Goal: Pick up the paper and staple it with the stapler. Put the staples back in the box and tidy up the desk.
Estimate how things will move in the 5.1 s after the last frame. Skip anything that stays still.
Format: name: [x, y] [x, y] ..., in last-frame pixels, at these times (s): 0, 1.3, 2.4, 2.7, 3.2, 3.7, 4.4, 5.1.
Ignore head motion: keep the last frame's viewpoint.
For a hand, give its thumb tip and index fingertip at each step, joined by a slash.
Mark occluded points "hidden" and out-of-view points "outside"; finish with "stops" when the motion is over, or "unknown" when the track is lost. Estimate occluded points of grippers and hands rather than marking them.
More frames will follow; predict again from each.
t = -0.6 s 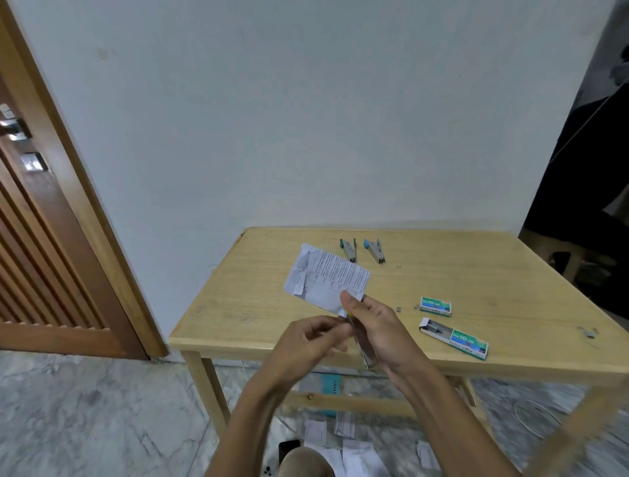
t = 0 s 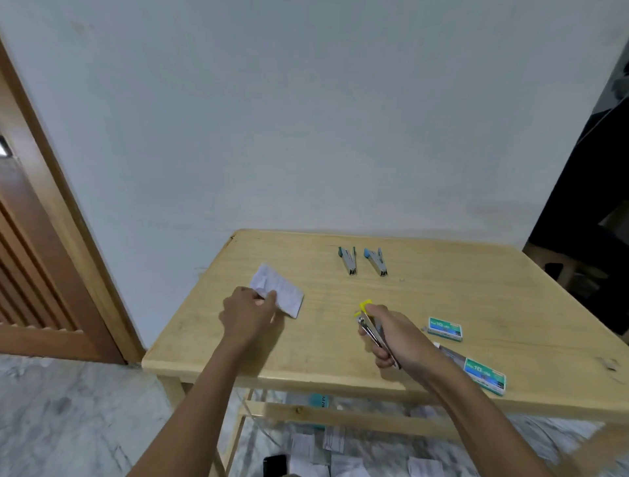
folded white printed paper: [278, 290] [278, 292] [280, 256] stops
yellow and silver stapler: [376, 334] [323, 257] stops
green and blue staple box with sliding tray: [483, 375] [483, 375] [480, 372] [479, 371] [464, 369] [450, 365] [454, 331] [447, 335]
left hand: [274, 291]/[269, 308] [294, 299]/[268, 296] [322, 266]/[294, 257] [412, 347]/[404, 333] [437, 359]/[429, 351] [433, 360]/[433, 352] [431, 331]/[428, 326] [415, 338]/[419, 334]
right hand: [362, 301]/[360, 334] [323, 266]/[324, 265] [404, 335]/[400, 310] [461, 372]/[462, 339] [448, 371]/[442, 347] [434, 366]/[428, 345] [445, 335]/[436, 314] [437, 331]/[438, 314]

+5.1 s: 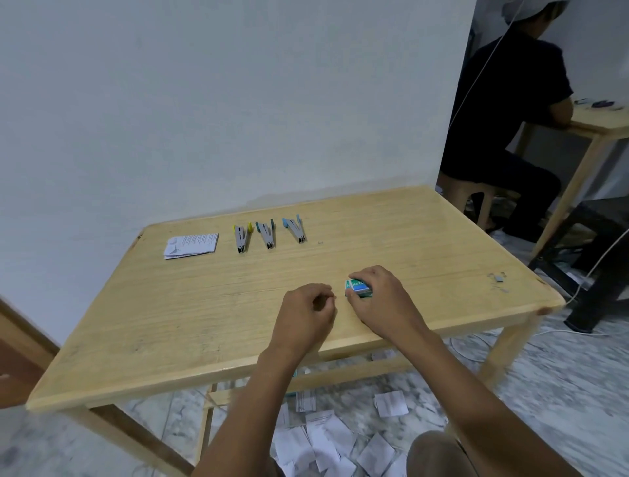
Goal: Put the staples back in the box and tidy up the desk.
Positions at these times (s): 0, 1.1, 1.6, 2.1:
green and blue staple box with sliding tray: [360, 287] [365, 298] [363, 300] [360, 301]
left hand: [329, 298]/[334, 293] [310, 290]/[318, 284] [290, 284]/[300, 276] [329, 308]/[337, 303]
right hand: [349, 286]/[351, 269] [336, 244]/[334, 237] [318, 276]/[325, 293] [348, 304]/[348, 287]

